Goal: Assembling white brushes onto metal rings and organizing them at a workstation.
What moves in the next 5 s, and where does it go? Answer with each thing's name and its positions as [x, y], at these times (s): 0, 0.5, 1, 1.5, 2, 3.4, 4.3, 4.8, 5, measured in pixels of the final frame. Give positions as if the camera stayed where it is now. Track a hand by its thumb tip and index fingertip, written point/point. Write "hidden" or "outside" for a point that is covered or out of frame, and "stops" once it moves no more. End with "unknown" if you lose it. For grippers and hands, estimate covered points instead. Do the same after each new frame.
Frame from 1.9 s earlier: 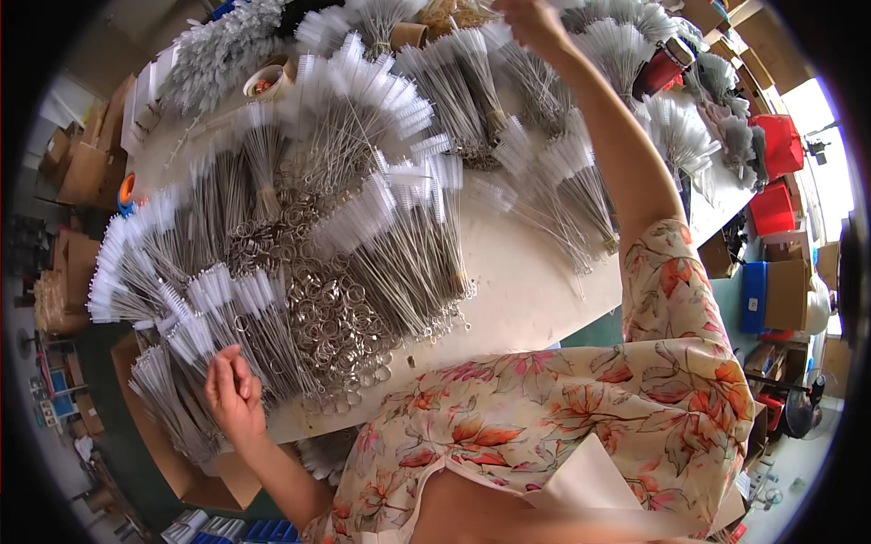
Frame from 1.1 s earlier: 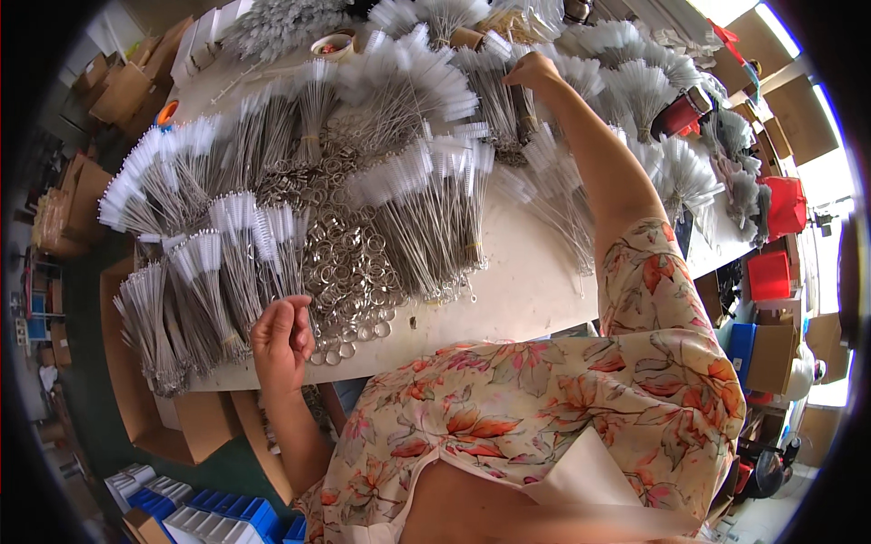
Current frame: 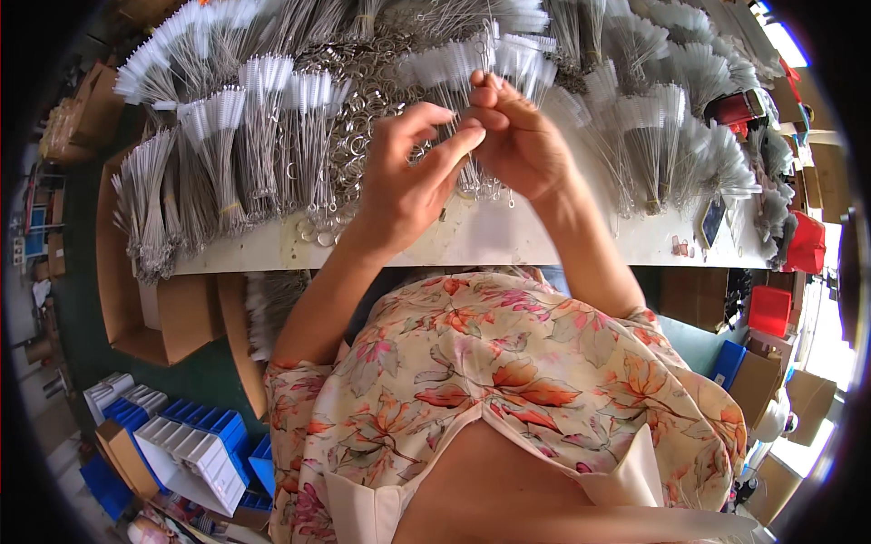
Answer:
bunch of white wire brushes: [476, 147] [514, 256] [587, 225] [452, 178] [421, 188] [388, 188] [504, 215] stops
metal ring: hidden hidden [359, 131] [402, 138] [406, 163] [386, 163] hidden hidden hidden
left hand: [461, 164]/[467, 132] [454, 233]/[445, 209] [351, 146]/[357, 138] [393, 118]/[397, 145] [387, 148]/[393, 128] [375, 170]/[382, 127] [306, 120]/[298, 124] [195, 169]/[187, 177] [167, 190]/[165, 198]
right hand: [500, 80]/[488, 82] [455, 224]/[452, 239] [523, 203]/[522, 202] [419, 134]/[412, 136] [421, 179]/[416, 174] [408, 173]/[406, 166] [449, 96]/[458, 89] [469, 95]/[476, 104] [475, 64]/[473, 65]

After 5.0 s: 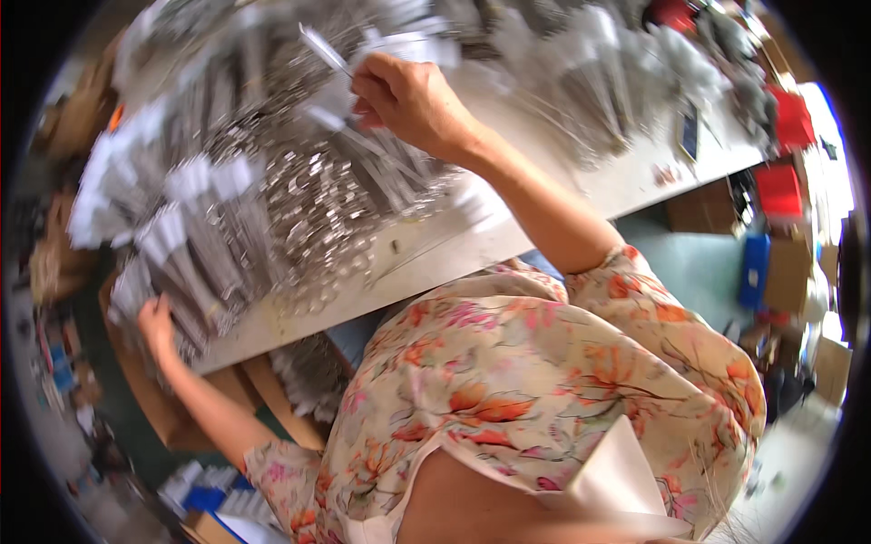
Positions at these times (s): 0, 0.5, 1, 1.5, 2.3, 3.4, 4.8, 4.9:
bunch of white wire brushes: [449, 226] [449, 226] [449, 226] [449, 226] [449, 226] hidden [334, 269] [330, 274]
metal ring: hidden [366, 281] [366, 281] [366, 281] [366, 281] hidden [341, 254] [337, 256]
bunch of white wire brushes: [340, 63] [517, 72] [662, 38] [639, 65] [529, 38] [366, 251] [358, 259] [355, 260]
left hand: [162, 295]/[163, 302] [160, 297]/[158, 303] [123, 283]/[125, 280] [145, 253]/[154, 242] [365, 142]/[371, 112] [381, 271]/[362, 208] [322, 262]/[326, 237] [324, 263]/[327, 238]
right hand: [361, 88]/[362, 88] [539, 91]/[537, 92] [676, 35]/[671, 39] [647, 69]/[647, 82] [538, 25]/[518, 15] [384, 237]/[388, 244] [369, 249]/[372, 261] [368, 247]/[371, 260]

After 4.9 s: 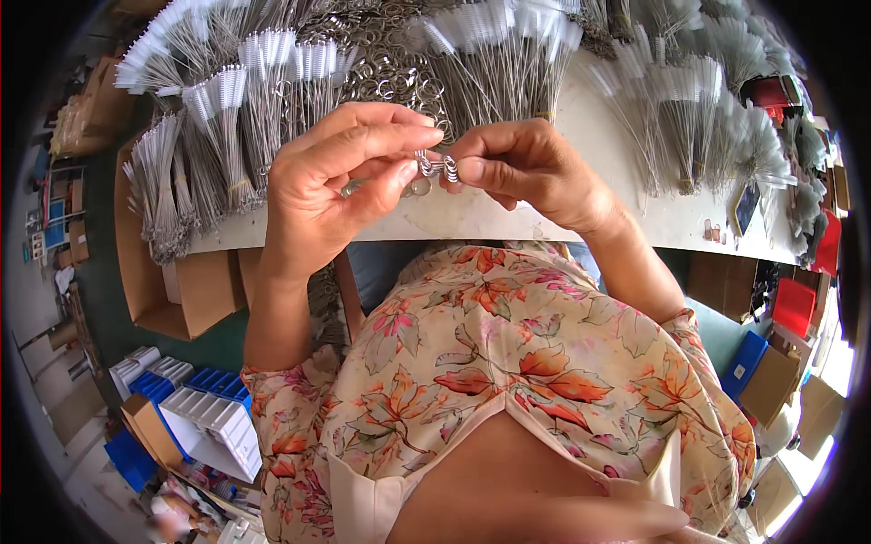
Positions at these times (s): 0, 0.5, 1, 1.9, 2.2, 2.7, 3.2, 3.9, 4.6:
bunch of white wire brushes: [421, 174] [454, 157] [440, 155] [330, 198] [287, 244] [284, 304] [281, 290] hidden hidden
metal ring: [429, 162] [432, 104] [427, 91] [338, 104] [238, 162] [304, 250] hidden hidden hidden
bunch of white wire brushes: [452, 171] [466, 159] [465, 150] [352, 183] [316, 228] [291, 303] [289, 290] hidden hidden
left hand: [409, 164]/[430, 137] [396, 130]/[398, 54] [396, 73]/[408, 27] [308, 109]/[340, 92] [193, 175]/[222, 147] [335, 266]/[333, 261] [343, 262]/[339, 260] [249, 39]/[243, 42] outside
right hand: [461, 167]/[454, 183] [472, 99]/[445, 107] [459, 98]/[451, 89] [379, 132]/[376, 126] [305, 182]/[302, 157] [417, 197]/[407, 189] [422, 186]/[412, 178] outside outside

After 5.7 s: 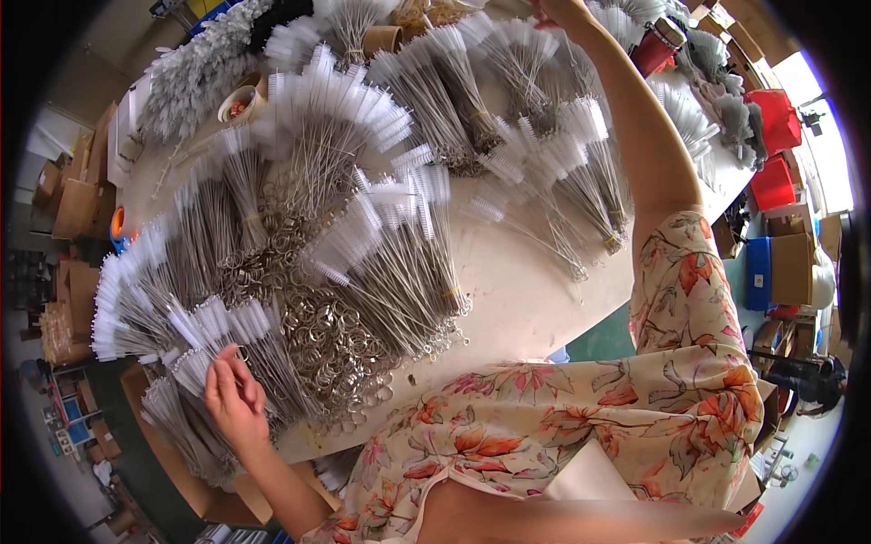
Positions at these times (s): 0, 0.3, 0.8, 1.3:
bunch of white wire brushes: [199, 335] [222, 340] [240, 253] [440, 376]
left hand: [218, 362]/[232, 346] [245, 375]/[261, 366] [310, 290]/[318, 262] [430, 334]/[425, 330]
right hand: [523, 11]/outside [526, 43]/[539, 44] [418, 80]/[382, 109] [421, 262]/[396, 275]

